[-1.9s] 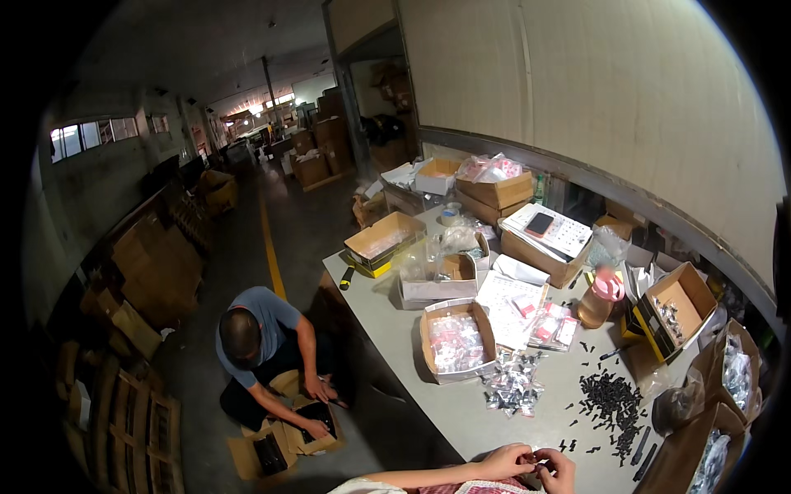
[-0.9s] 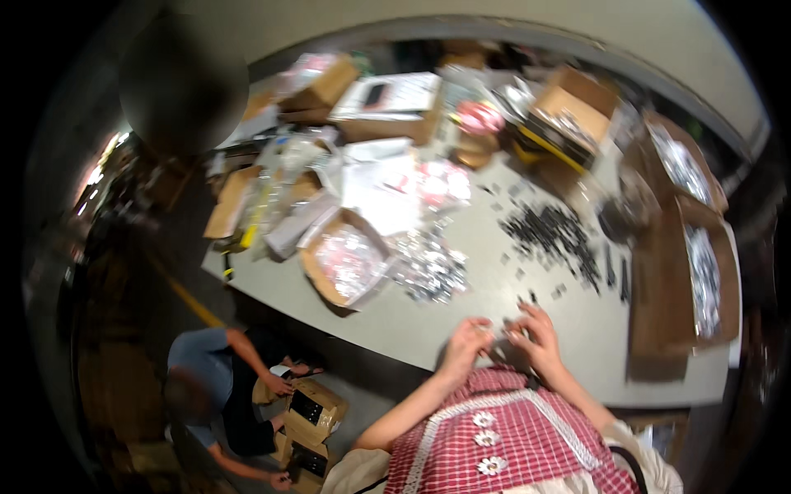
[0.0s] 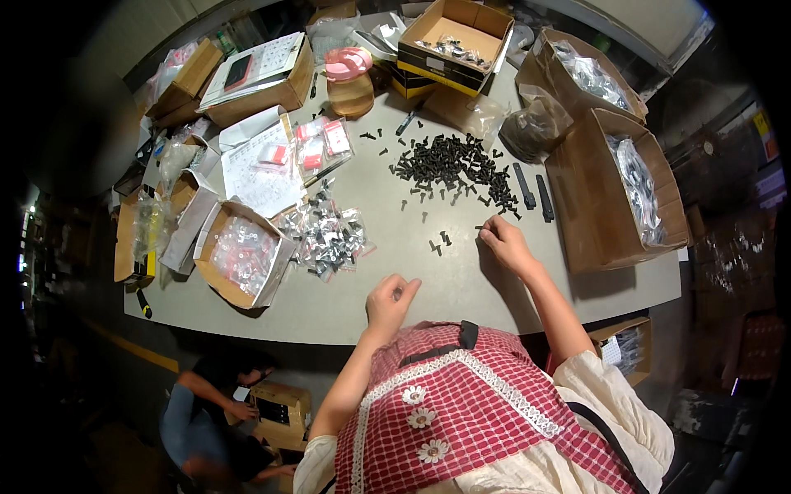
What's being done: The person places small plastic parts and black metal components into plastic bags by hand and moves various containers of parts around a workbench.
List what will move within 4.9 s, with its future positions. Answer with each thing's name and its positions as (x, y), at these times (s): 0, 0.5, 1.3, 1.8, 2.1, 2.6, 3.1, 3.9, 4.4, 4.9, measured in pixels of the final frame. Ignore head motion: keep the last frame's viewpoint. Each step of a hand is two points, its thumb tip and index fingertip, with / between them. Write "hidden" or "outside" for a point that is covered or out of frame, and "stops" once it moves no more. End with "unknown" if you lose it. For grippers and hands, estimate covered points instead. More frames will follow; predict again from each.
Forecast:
small clear zip bag: (398, 293) (397, 293) (395, 292) (402, 286) (412, 284) (409, 280) (408, 283) (409, 281) (423, 276) (428, 267)
few black screws: (483, 227) (503, 238) (480, 230) (424, 264) (421, 273) (412, 277) hidden hidden hidden hidden
left hand: (417, 284)/(404, 294) (414, 283)/(405, 294) (411, 281)/(402, 291) (416, 283)/(412, 276) (414, 283)/(415, 279) (413, 281)/(413, 270) (409, 286)/(409, 274) (420, 285)/(414, 269) (439, 289)/(421, 271) (422, 276)/(415, 260)
right hand: (482, 235)/(486, 233) (505, 231)/(500, 234) (480, 230)/(481, 227) (424, 258)/(435, 267) (420, 259)/(427, 279) (419, 275)/(419, 274) (407, 278)/(407, 281) (427, 281)/(402, 268) (427, 288)/(420, 278) (441, 260)/(442, 254)

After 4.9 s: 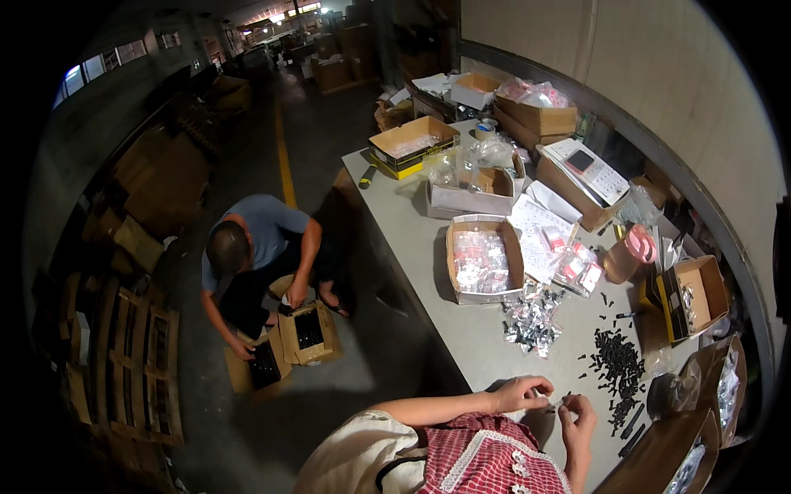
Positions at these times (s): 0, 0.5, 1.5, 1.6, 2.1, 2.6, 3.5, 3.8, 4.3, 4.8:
small clear zip bag: (551, 403) (550, 405) (518, 378) (514, 334) hidden hidden hidden hidden hidden hidden
small clear zip bag: hidden hidden hidden hidden hidden hidden hidden (485, 243) (541, 374) (514, 414)
left hand: (544, 403)/(550, 391) (546, 403)/(545, 397) (519, 368)/(518, 370) (508, 333)/(509, 332) (472, 254)/(476, 249) (473, 256)/(464, 256) (493, 253)/(485, 246) (485, 240)/(482, 239) (540, 373)/(543, 360) (519, 400)/(523, 397)
right hand: (562, 408)/(567, 405) (552, 407)/(560, 393) (545, 408)/(543, 411) (561, 416)/(559, 416) (554, 419)/(552, 421) (543, 422)/(543, 423) (543, 417)/(544, 416) (541, 419)/(541, 418) (541, 385)/(547, 371) (552, 412)/(557, 397)

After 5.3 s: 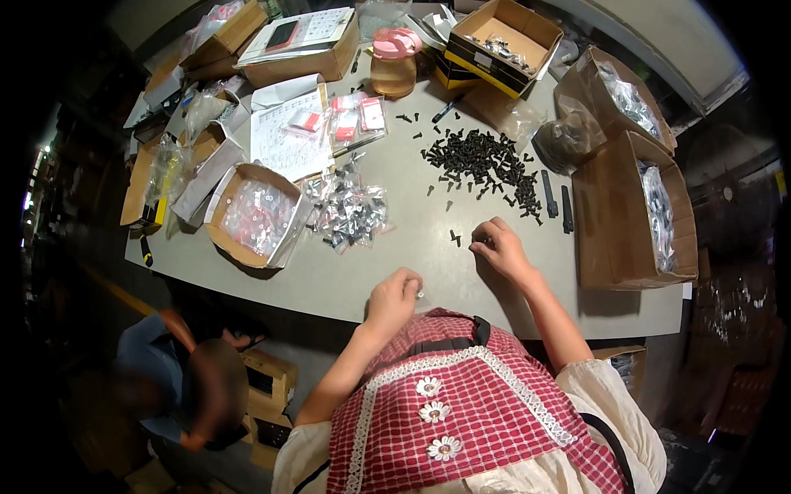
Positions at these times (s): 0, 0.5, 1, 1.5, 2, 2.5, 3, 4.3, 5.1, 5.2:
small clear zip bag: (418, 294) (420, 297) (421, 293) (419, 289) (420, 289) (419, 289) (417, 289) (422, 296) (438, 287) (438, 288)
few black screws: (473, 242) (493, 234) (495, 229) (492, 232) (492, 239) (502, 245) (515, 255) (479, 246) (443, 278) (441, 279)
right hand: (477, 247)/(477, 238) (495, 238)/(494, 233) (497, 230)/(500, 227) (494, 229)/(503, 234) (500, 251)/(495, 242) (502, 252)/(502, 244) (512, 261)/(518, 255) (481, 248)/(478, 246) (451, 277)/(445, 274) (449, 278)/(442, 277)

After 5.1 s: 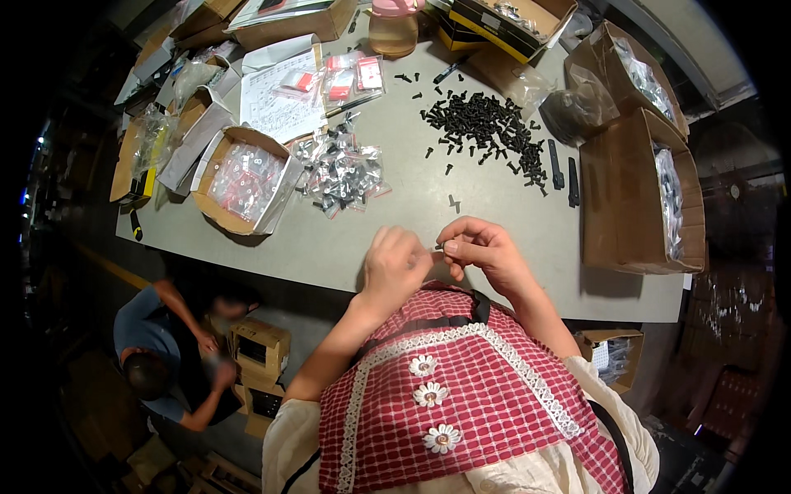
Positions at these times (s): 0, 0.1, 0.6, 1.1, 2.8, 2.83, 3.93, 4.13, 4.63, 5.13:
small clear zip bag: (434, 256) (434, 257) (434, 250) (430, 256) (435, 250) (435, 251) (435, 248) (436, 250) (430, 253) (435, 239)
left hand: (421, 255)/(420, 249) (421, 257)/(422, 248) (428, 257)/(433, 237) (442, 265)/(440, 221) (435, 253)/(438, 241) (435, 254)/(438, 242) (426, 247)/(435, 238) (427, 248)/(437, 238) (427, 250)/(438, 239) (419, 245)/(426, 232)
right hand: (449, 246)/(442, 242) (446, 247)/(438, 245) (442, 247)/(435, 238) (458, 260)/(447, 249) (455, 252)/(442, 238) (455, 253)/(442, 241) (457, 253)/(446, 232) (457, 249)/(447, 230) (449, 254)/(447, 238) (452, 242)/(455, 236)

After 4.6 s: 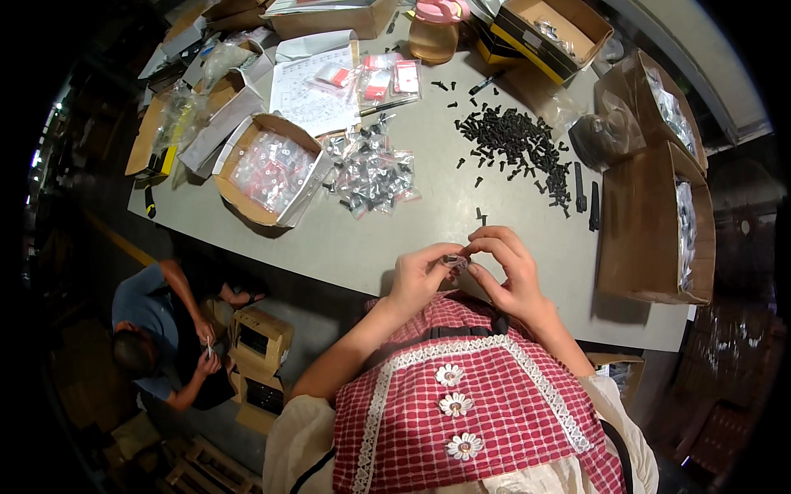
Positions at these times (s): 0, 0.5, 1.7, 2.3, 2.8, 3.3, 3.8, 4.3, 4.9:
small clear zip bag: hidden hidden hidden hidden (294, 167) (305, 189) (401, 252) stops
few black screws: hidden (481, 217) (481, 217) (488, 220) (493, 222) (505, 228) (501, 227) (493, 220) (486, 218)
left hand: (451, 260)/(462, 250) (445, 255)/(453, 242) (435, 256)/(429, 258) (301, 169)/(298, 161) (294, 163)/(290, 162) (296, 190)/(301, 176) (393, 247)/(399, 240) stops
right hand: (475, 267)/(475, 251) (478, 255)/(482, 250) (446, 263)/(452, 259) (445, 213)/(453, 198) (486, 233)/(495, 217) (505, 228)/(502, 224) (499, 221)/(500, 230) (507, 209)/(496, 216) (509, 214)/(489, 213)

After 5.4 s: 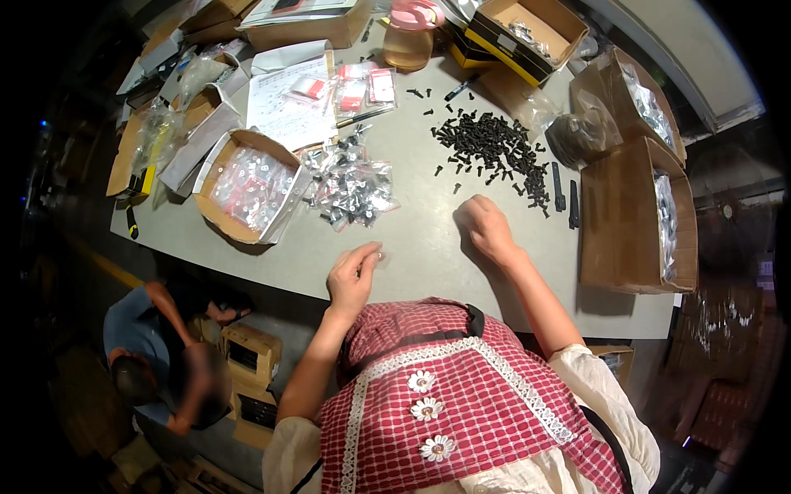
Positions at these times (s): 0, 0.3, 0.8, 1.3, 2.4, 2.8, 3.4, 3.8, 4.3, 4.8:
small clear zip bag: (382, 257) (381, 259) (389, 271) (402, 270) (409, 273) (405, 279) (402, 276) (397, 277) hidden hidden
few black screws: (466, 210) (475, 214) (467, 232) (468, 234) (457, 240) (456, 243) (456, 243) (455, 237) (438, 238) (440, 239)
left hand: (374, 255)/(377, 246) (373, 254)/(377, 247) (385, 255)/(387, 251) (400, 254)/(394, 258) (408, 258)/(411, 251) (404, 264)/(398, 265) (402, 264)/(400, 264) (402, 267)/(392, 266) (405, 266)/(393, 267) (407, 267)/(400, 263)
right hand: (461, 218)/(462, 214) (475, 205)/(470, 218) (469, 223)/(462, 229) (466, 222)/(466, 231) (460, 228)/(455, 241) (457, 232)/(453, 243) (456, 234)/(452, 244) (455, 236)/(454, 239) (438, 238)/(442, 234) (442, 238)/(445, 236)

